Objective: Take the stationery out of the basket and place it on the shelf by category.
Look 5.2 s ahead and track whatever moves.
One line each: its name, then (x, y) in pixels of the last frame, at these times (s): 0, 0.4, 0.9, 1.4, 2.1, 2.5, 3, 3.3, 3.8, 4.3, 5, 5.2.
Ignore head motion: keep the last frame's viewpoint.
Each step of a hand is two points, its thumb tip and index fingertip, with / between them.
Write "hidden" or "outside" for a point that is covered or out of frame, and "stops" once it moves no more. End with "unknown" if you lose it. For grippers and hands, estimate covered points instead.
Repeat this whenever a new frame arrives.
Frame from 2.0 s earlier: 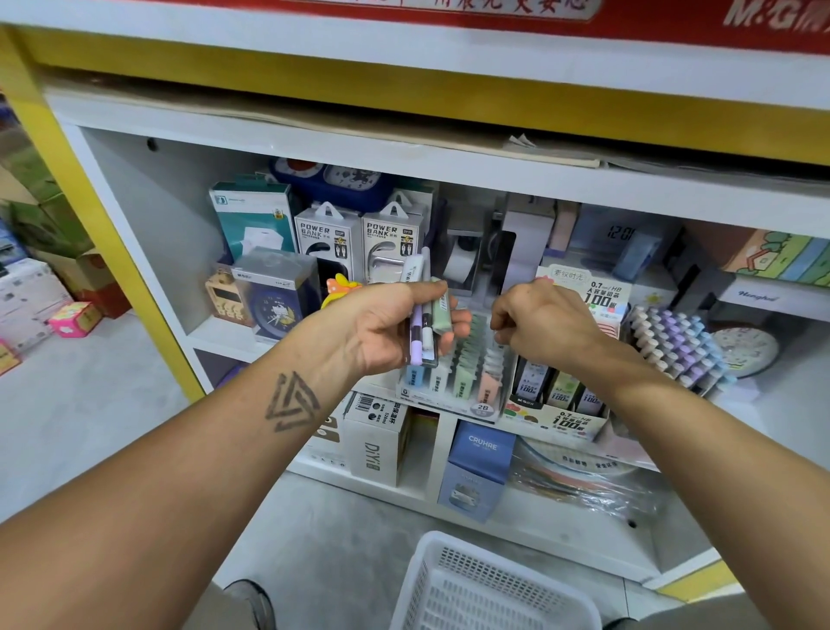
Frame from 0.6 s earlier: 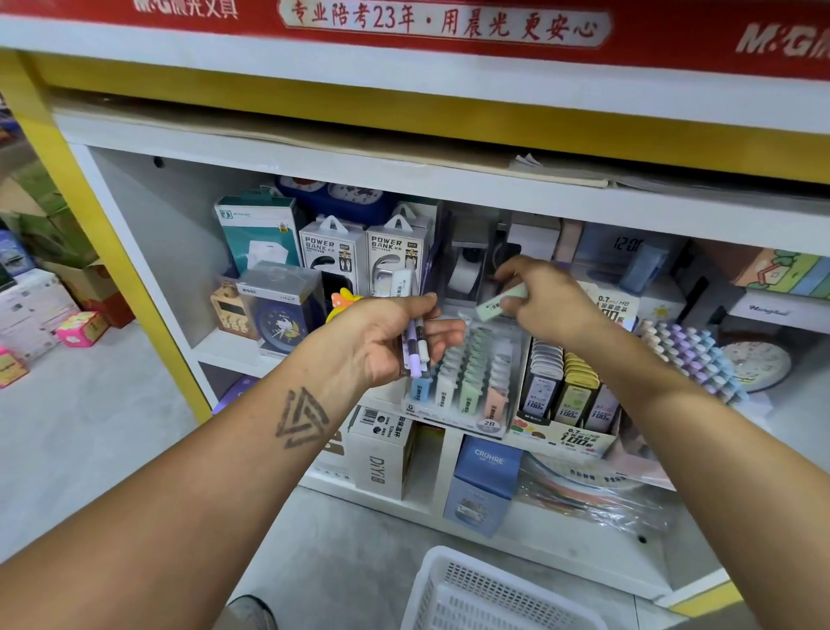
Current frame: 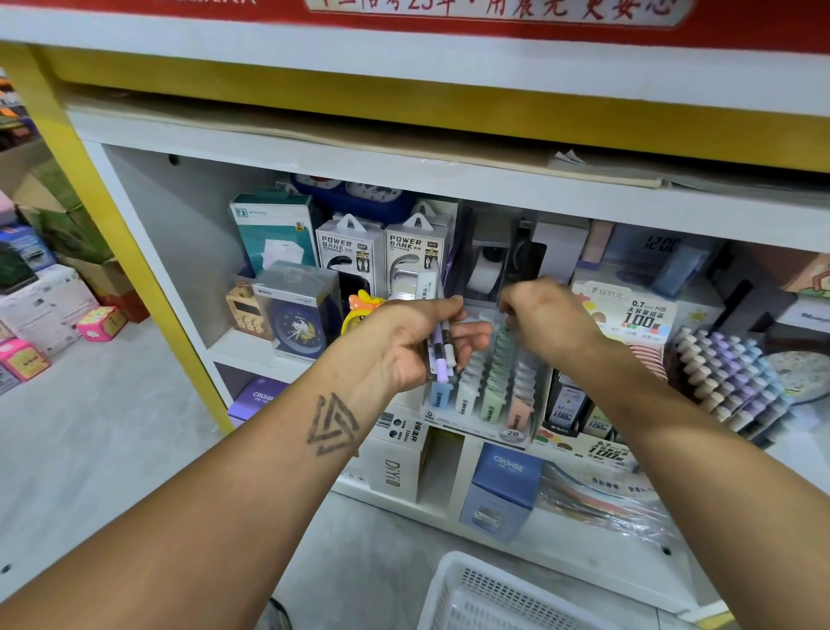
grey-brown pen with white tip: (447, 340) (445, 341) (466, 342) (617, 301) (687, 362) (804, 418) (784, 457) (774, 461) outside outside (780, 464) (826, 481)
purple pen: (438, 346) (436, 348) (454, 348) (517, 384) (571, 405) (648, 417) (680, 425) (689, 426) (701, 427) (708, 429) (711, 429) (720, 423)
white-sleeved eraser: (427, 287) (426, 288) (456, 292) (525, 326) (585, 333) (654, 359) (659, 364) stops
pale blue pencil lead case: hidden hidden hidden (518, 394) (589, 415) (633, 428) (655, 429) (660, 430) (660, 429) (666, 431) (667, 431) (672, 428)
left hand: (463, 306)/(466, 319) (465, 309)/(468, 322) (493, 315)/(495, 331) (564, 351)/(567, 364) (622, 377)/(617, 373) (688, 402)/(690, 411) (701, 419)/(706, 418) (708, 419)/(712, 422) (708, 412)/(708, 412) (713, 414)/(709, 407) (709, 408)/(711, 406) (708, 399)/(715, 399)
right hand: (528, 315)/(512, 312) (531, 319)/(507, 312) (492, 293)/(481, 296) (601, 269)/(589, 272) (765, 346)/(761, 334) outside (782, 415)/(805, 410) (777, 432)/(808, 434) outside outside (802, 440)/(819, 453) (811, 432)/(805, 427)

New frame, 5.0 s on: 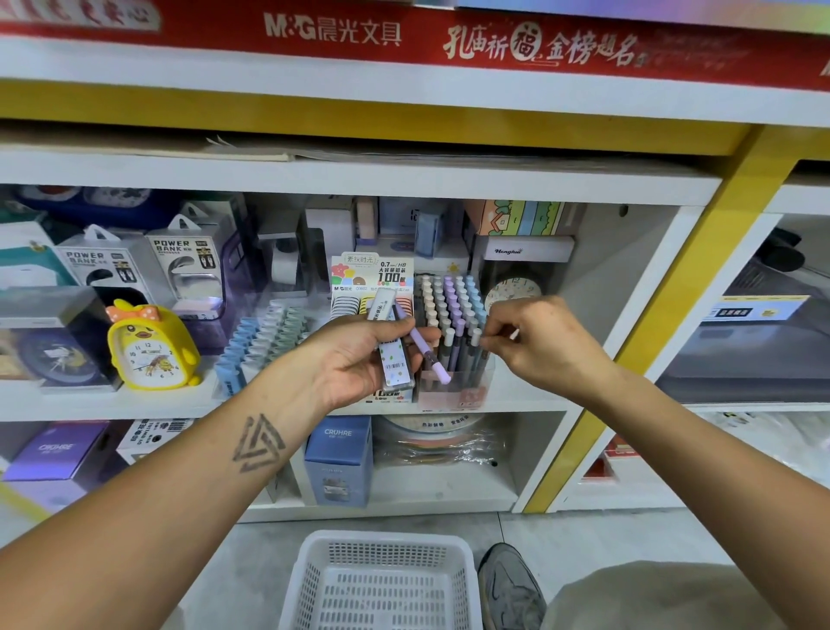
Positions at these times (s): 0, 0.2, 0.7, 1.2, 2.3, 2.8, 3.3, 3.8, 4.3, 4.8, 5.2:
purple pen: (421, 344) (424, 338) (472, 304) (459, 349) hidden hidden hidden hidden hidden hidden hidden
white-sleeved eraser: (381, 305) (378, 301) (358, 300) (373, 310) (342, 311) (276, 333) (261, 283) (268, 286) (300, 299) (304, 320) (302, 323)
pale blue pencil lead case: (393, 355) (394, 351) (363, 356) (367, 368) (280, 343) (218, 326) (190, 312) (237, 346) (253, 347) (267, 363) (265, 363)
left hand: (415, 329)/(420, 327) (412, 322)/(418, 321) (395, 327)/(399, 331) (404, 342)/(403, 342) (328, 327)/(327, 317) (254, 298)/(253, 300) (198, 325)/(185, 343) (214, 363)/(230, 353) (228, 360)/(248, 343) (238, 373)/(281, 339) (239, 374)/(280, 338)
right hand: (480, 336)/(490, 342) (450, 324)/(459, 323) (501, 252)/(497, 262) (448, 335)/(461, 343) (352, 301)/(362, 298) (266, 317)/(254, 290) (279, 266)/(269, 260) (290, 272)/(279, 272) (307, 279)/(302, 277) (318, 309)/(299, 310) (313, 316)/(298, 315)

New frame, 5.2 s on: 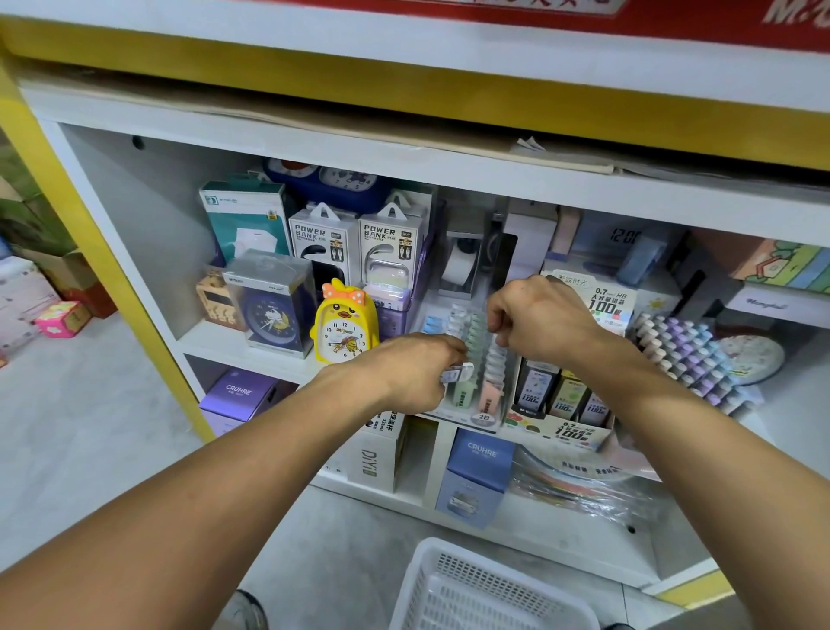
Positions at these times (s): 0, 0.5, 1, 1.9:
pale blue pencil lead case: (455, 373) (462, 340) (580, 341) (541, 388)
left hand: (432, 379)/(471, 348) (462, 361)/(460, 359) (488, 361)/(514, 339) (502, 353)/(537, 330)
right hand: (508, 333)/(495, 330) (475, 305)/(474, 315) (611, 311)/(608, 303) (551, 376)/(547, 376)

